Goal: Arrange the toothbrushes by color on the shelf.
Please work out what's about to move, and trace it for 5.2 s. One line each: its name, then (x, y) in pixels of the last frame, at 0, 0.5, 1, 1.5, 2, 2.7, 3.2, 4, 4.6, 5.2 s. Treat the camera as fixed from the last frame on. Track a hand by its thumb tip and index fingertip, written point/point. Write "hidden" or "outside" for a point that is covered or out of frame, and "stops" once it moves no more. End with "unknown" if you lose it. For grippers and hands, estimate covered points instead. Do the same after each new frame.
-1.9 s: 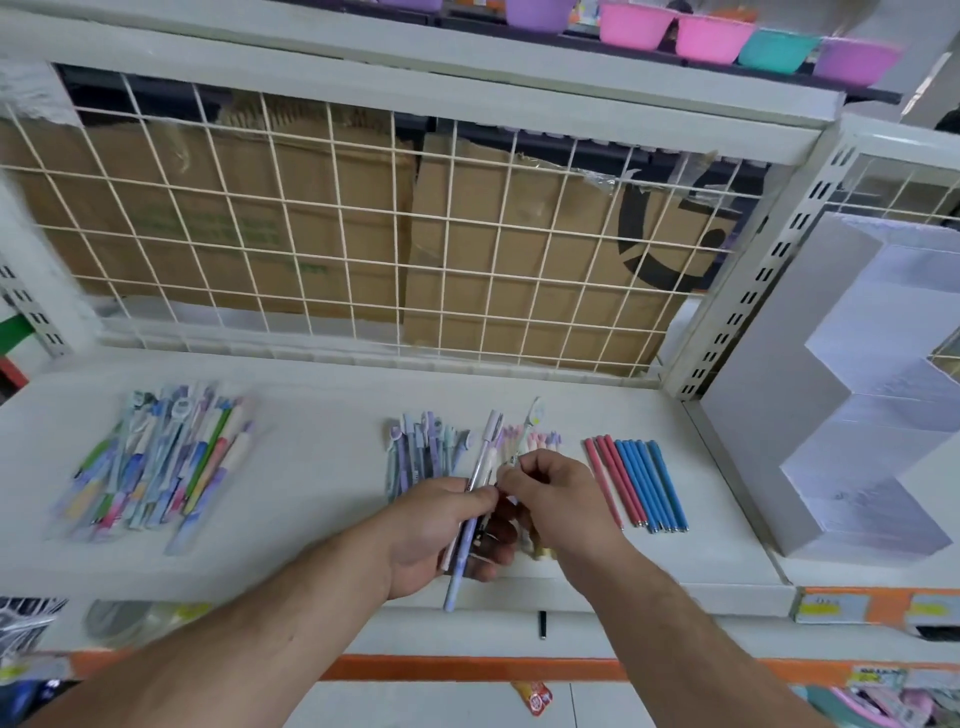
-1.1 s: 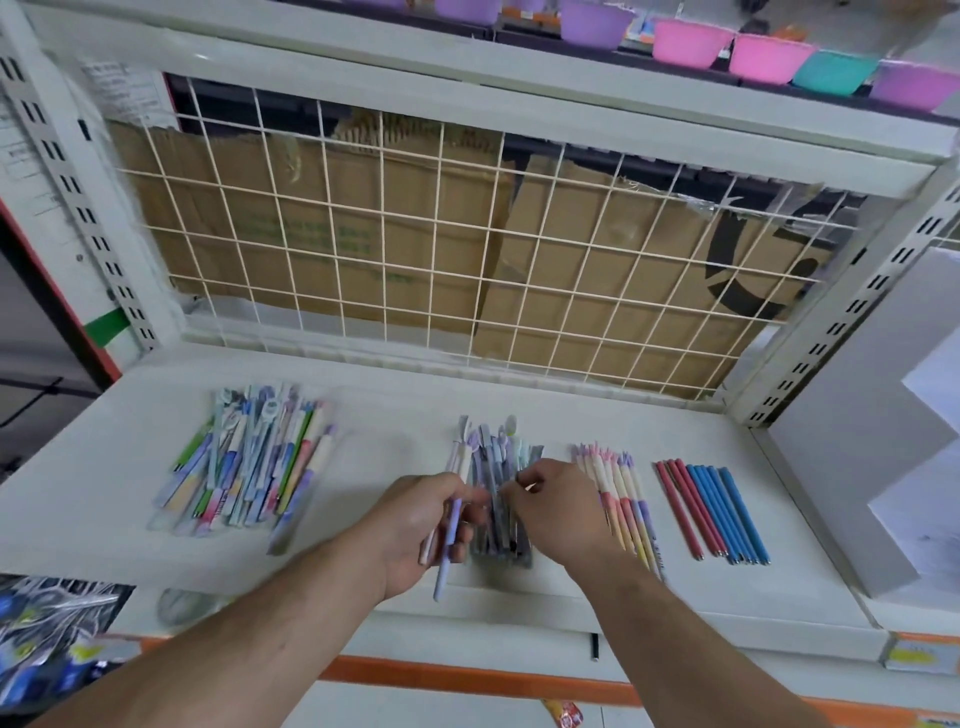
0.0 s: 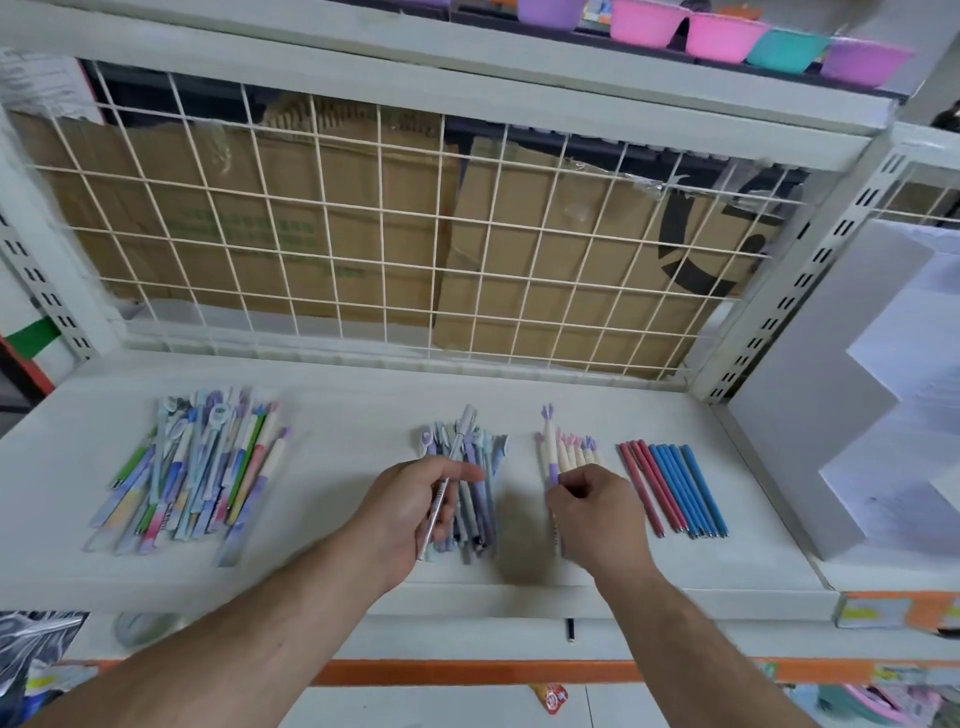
cream and purple crown-top pen: (552, 474) (599, 495) hidden hidden hidden hidden hidden hidden hidden hidden
translucent lavender toothbrush: (446, 480) (487, 481) (421, 483) (424, 493) (423, 493) hidden hidden hidden hidden hidden
cream and pink crown-top pen: (250, 474) (250, 474) (250, 474) (250, 474) (250, 474) hidden hidden (298, 441) (419, 464) (538, 462)
cream and purple crown-top pen: (254, 498) (254, 498) (254, 498) (254, 498) (254, 498) hidden hidden (306, 442) (391, 501) (453, 505)
white translucent toothbrush: hidden hidden hidden hidden hidden hidden hidden hidden (407, 450) (465, 463)
green pen: (245, 461) (245, 461) (245, 461) (245, 461) (245, 461) hidden hidden (273, 445) (263, 465) (263, 465)
left hand: (465, 479)/(481, 485) (503, 471)/(506, 476) (434, 458)/(431, 490) (443, 455)/(423, 464) (391, 468)/(377, 454) (268, 461)/(241, 444) (255, 466)/(265, 445) (282, 480)/(287, 449) (422, 459)/(427, 468) (473, 475)/(486, 466)
right hand: (560, 488)/(554, 497) (603, 483)/(593, 493) (525, 487)/(527, 506) (520, 498)/(518, 519) (448, 491)/(443, 483) (342, 495)/(345, 472) (361, 499)/(361, 477) (394, 509)/(393, 491) (415, 511)/(428, 516) (546, 503)/(546, 493)

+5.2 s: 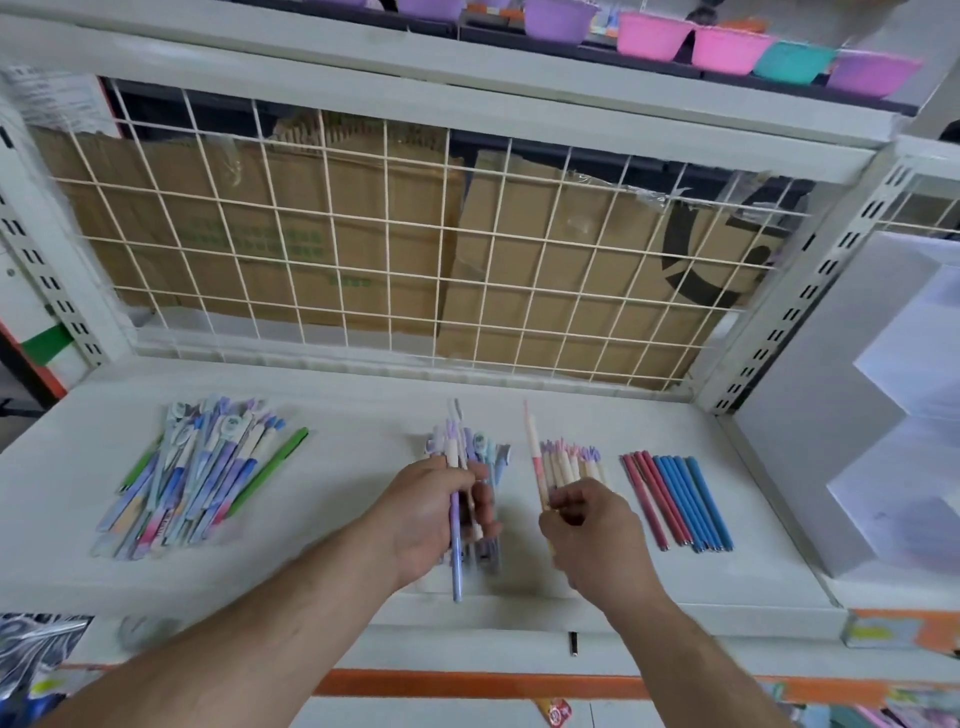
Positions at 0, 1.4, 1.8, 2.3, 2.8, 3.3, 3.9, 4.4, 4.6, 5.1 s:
cream and pink crown-top pen: (540, 473) (577, 506) hidden hidden hidden hidden hidden hidden hidden hidden
cream and purple crown-top pen: (454, 515) (590, 499) hidden hidden hidden hidden hidden hidden hidden hidden
white translucent toothbrush: (466, 473) (521, 487) (478, 484) (441, 501) (392, 496) (392, 496) (395, 492) (414, 491) stops
green pen: (267, 471) (267, 471) (267, 471) (267, 471) (273, 466) (279, 460) (290, 456) (307, 451) (313, 468) (375, 457)
blue and pink crown-top pen: (243, 477) (243, 477) (243, 477) (243, 477) hidden hidden (292, 465) (304, 464) (316, 474) (349, 450)
cream and purple crown-top pen: hidden hidden hidden hidden hidden hidden (279, 455) (291, 454) (297, 459) (360, 476)
left hand: (474, 485)/(487, 476) (542, 486)/(539, 493) (489, 477)/(477, 458) (450, 475)/(433, 454) (307, 464)/(284, 441) (279, 471)/(248, 451) (265, 481)/(268, 473) (276, 480)/(274, 471) (277, 487)/(279, 475) (380, 473)/(382, 479)
right hand: (548, 514)/(548, 504) (594, 523)/(600, 522) (566, 517)/(573, 530) (521, 516)/(522, 524) (407, 502)/(405, 493) (378, 500)/(379, 490) (390, 526)/(396, 544) (396, 521)/(403, 512) (399, 517)/(406, 513) (398, 486)/(396, 504)

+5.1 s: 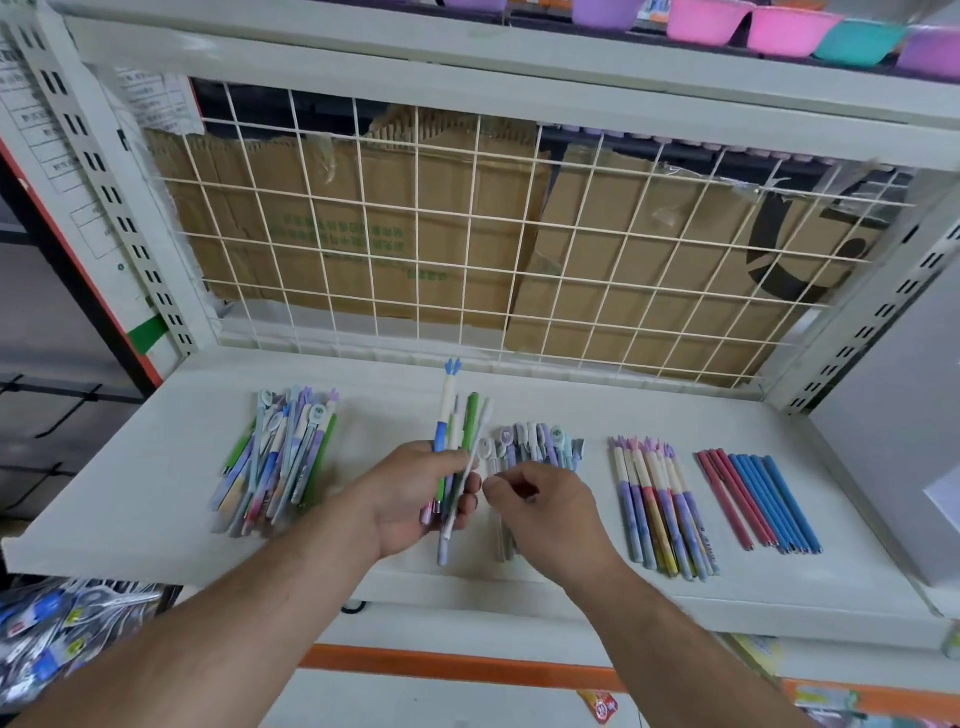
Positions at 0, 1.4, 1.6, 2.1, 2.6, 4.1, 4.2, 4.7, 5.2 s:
green pen: (465, 447) (553, 472) (612, 474) (767, 503) (815, 505) (800, 506) stops
green pen: (450, 468) (528, 480) (556, 478) (651, 489) (686, 492) (602, 467) (599, 466) (608, 481) (644, 479)
blue and pink crown-top pen: (441, 440) (522, 468) (553, 465) (648, 480) (681, 480) (595, 464) (594, 466) (598, 481) (602, 482)
cream and purple crown-top pen: (453, 465) (529, 516) (559, 513) (647, 524) (681, 521) (687, 502) (688, 501) hidden hidden
left hand: (471, 464)/(475, 469) (549, 487)/(564, 497) (581, 480)/(601, 496) (675, 498)/(692, 511) (711, 504)/(717, 512) (608, 457)/(624, 485) (602, 459)/(626, 483) (610, 491)/(623, 497) (615, 476)/(638, 498)
right hand: (491, 477)/(489, 494) (552, 468)/(546, 487) (613, 474)/(615, 488) (768, 514)/(759, 497) (816, 506)/(809, 509) (683, 493)/(687, 500) (683, 495)/(690, 500) (622, 474)/(607, 485) (645, 460)/(638, 479)

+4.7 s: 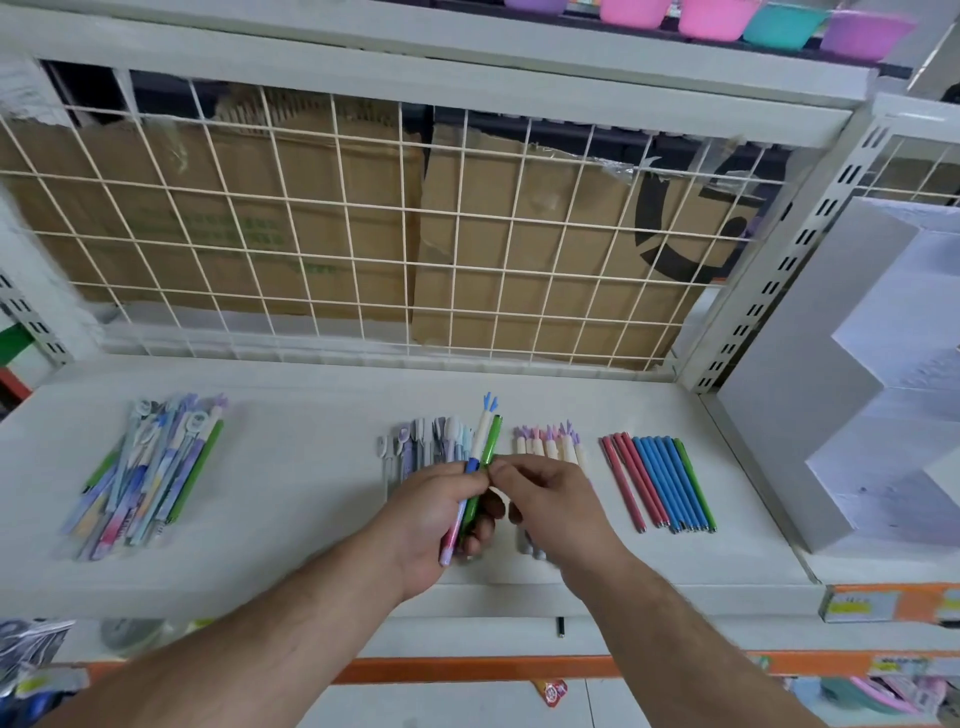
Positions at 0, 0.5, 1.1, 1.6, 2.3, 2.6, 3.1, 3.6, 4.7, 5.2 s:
green pen: (482, 474) (523, 470) (708, 484) stops
blue and pink crown-top pen: (470, 476) (475, 476) (560, 470) (581, 467) (509, 483) (489, 477) (565, 480) hidden hidden hidden
left hand: (490, 484)/(501, 489) (494, 468)/(519, 490) (575, 472)/(597, 493) (591, 479)/(617, 494) (522, 487)/(521, 499) (502, 482)/(508, 493) (511, 510)/(529, 503) (488, 500)/(500, 502) (211, 449)/(185, 454) (223, 444)/(211, 453)
right hand: (499, 467)/(483, 479) (526, 450)/(522, 470) (713, 489)/(705, 481) (719, 474)/(707, 467) (560, 475)/(552, 484) (504, 508)/(513, 490) (567, 496)/(569, 482) (527, 491)/(535, 488) (322, 476)/(328, 454) (321, 476)/(326, 460)

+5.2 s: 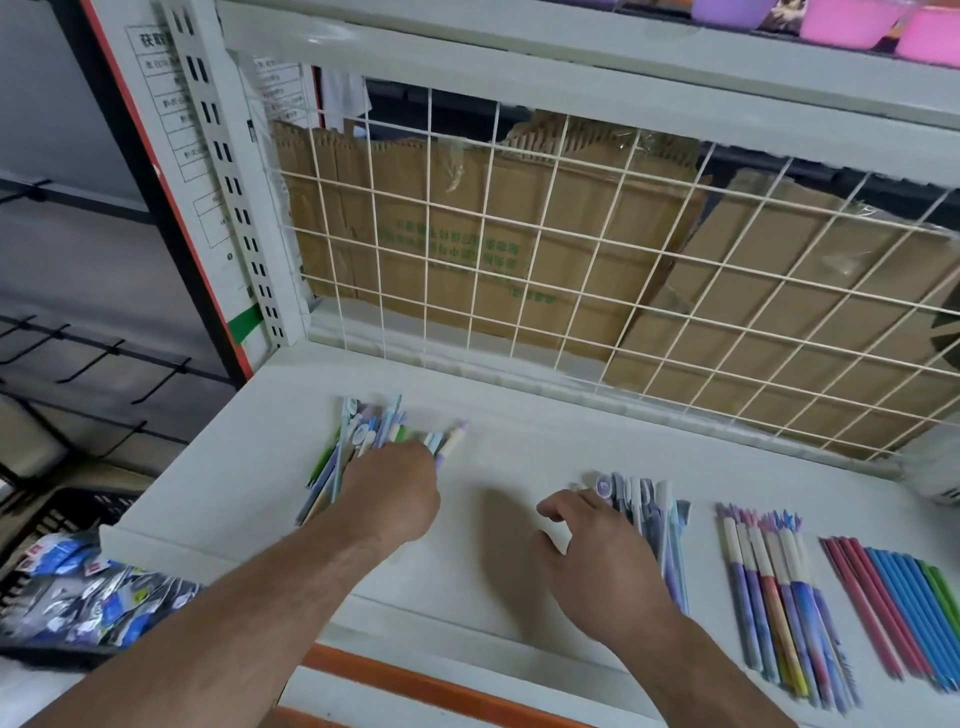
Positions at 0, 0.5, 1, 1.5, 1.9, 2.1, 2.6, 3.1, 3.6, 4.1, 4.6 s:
cream and purple crown-top pen: (432, 462) (498, 476) (599, 516) (655, 533) (675, 545) (666, 542) (686, 549) (654, 537) (598, 524) (665, 536) (740, 561)
cream and purple crown-top pen: hidden hidden (635, 561) (787, 591) (771, 584) (738, 569) (768, 585) (768, 585) hidden hidden hidden
green pen: hidden (484, 475) (603, 525) (658, 562) (680, 576) (671, 577) (694, 577) (662, 561) (606, 549) (687, 558) (820, 594)
light blue toothbrush: hidden hidden (617, 561) (677, 603) (699, 615) (693, 612) (719, 613) (727, 595) (664, 566) hidden hidden
left hand: (428, 463)/(414, 468) (489, 496)/(481, 511) (630, 531)/(646, 550) (684, 562)/(701, 574) (706, 571)/(724, 586) (698, 568)/(718, 583) (726, 568)/(751, 592) (690, 555)/(709, 568) (628, 543)/(645, 563) (706, 557)/(714, 589) (768, 576)/(792, 598)
right hand: (536, 525)/(535, 505) (550, 541)/(550, 530) (629, 576)/(638, 596) (784, 601)/(789, 619) (758, 596)/(762, 591) (746, 592)/(736, 595) (735, 618)/(738, 647) (734, 624)/(736, 628) (665, 560)/(680, 566) (700, 609)/(706, 597) (830, 630)/(827, 617)

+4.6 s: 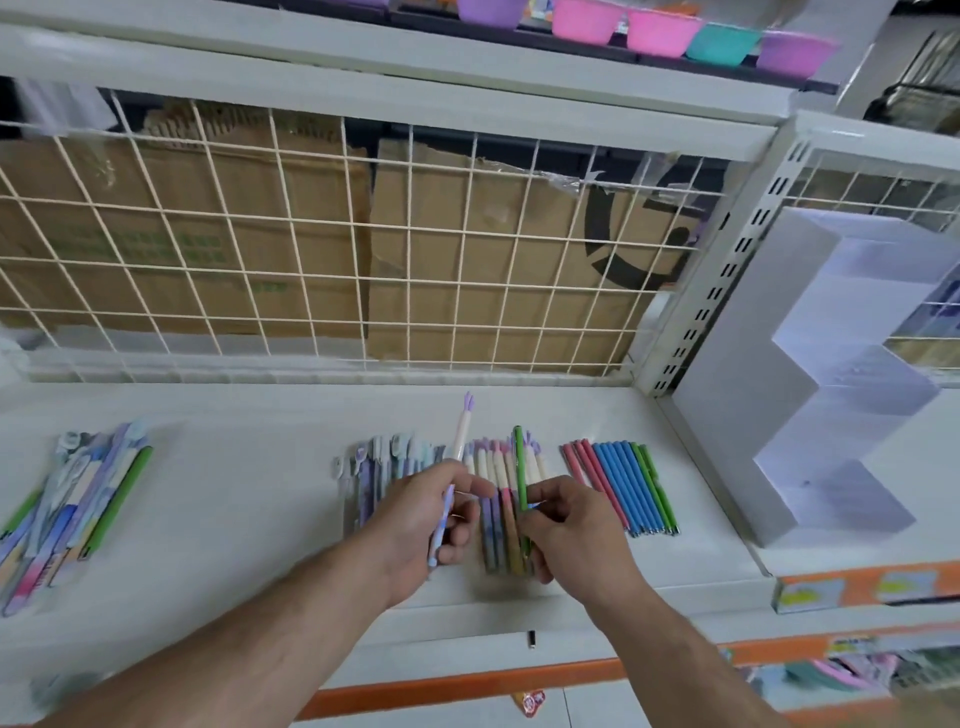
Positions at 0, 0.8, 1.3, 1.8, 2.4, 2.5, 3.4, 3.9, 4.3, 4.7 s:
cream and purple crown-top pen: (450, 480) (573, 487) (541, 493) (488, 502) hidden hidden hidden hidden hidden hidden
green pen: (522, 488) (668, 490) stops
green pen: (117, 500) (117, 500) (117, 500) (117, 500) (117, 500) (117, 500) (141, 485) (174, 486) (272, 474) (358, 495)
cream and orange crown-top pen: hidden hidden hidden hidden hidden hidden hidden (172, 480) (259, 497) (345, 518)
light blue toothbrush: hidden hidden hidden hidden hidden hidden hidden hidden (281, 472) (368, 491)
left hand: (471, 485)/(495, 498) (590, 475)/(610, 486) (555, 501)/(559, 517) (459, 509)/(467, 496) (389, 504)/(399, 502) (349, 500)/(357, 495) (135, 485)/(121, 463) (140, 517)/(152, 495) (283, 479)/(281, 488) (363, 502)/(382, 501)
right hand: (527, 514)/(522, 504) (685, 503)/(671, 501) (538, 531)/(546, 520) (490, 515)/(491, 505) (408, 518)/(415, 496) (386, 523)/(390, 495) (254, 509)/(266, 479) (268, 514)/(277, 485) (279, 504)/(293, 516) (375, 538)/(372, 540)

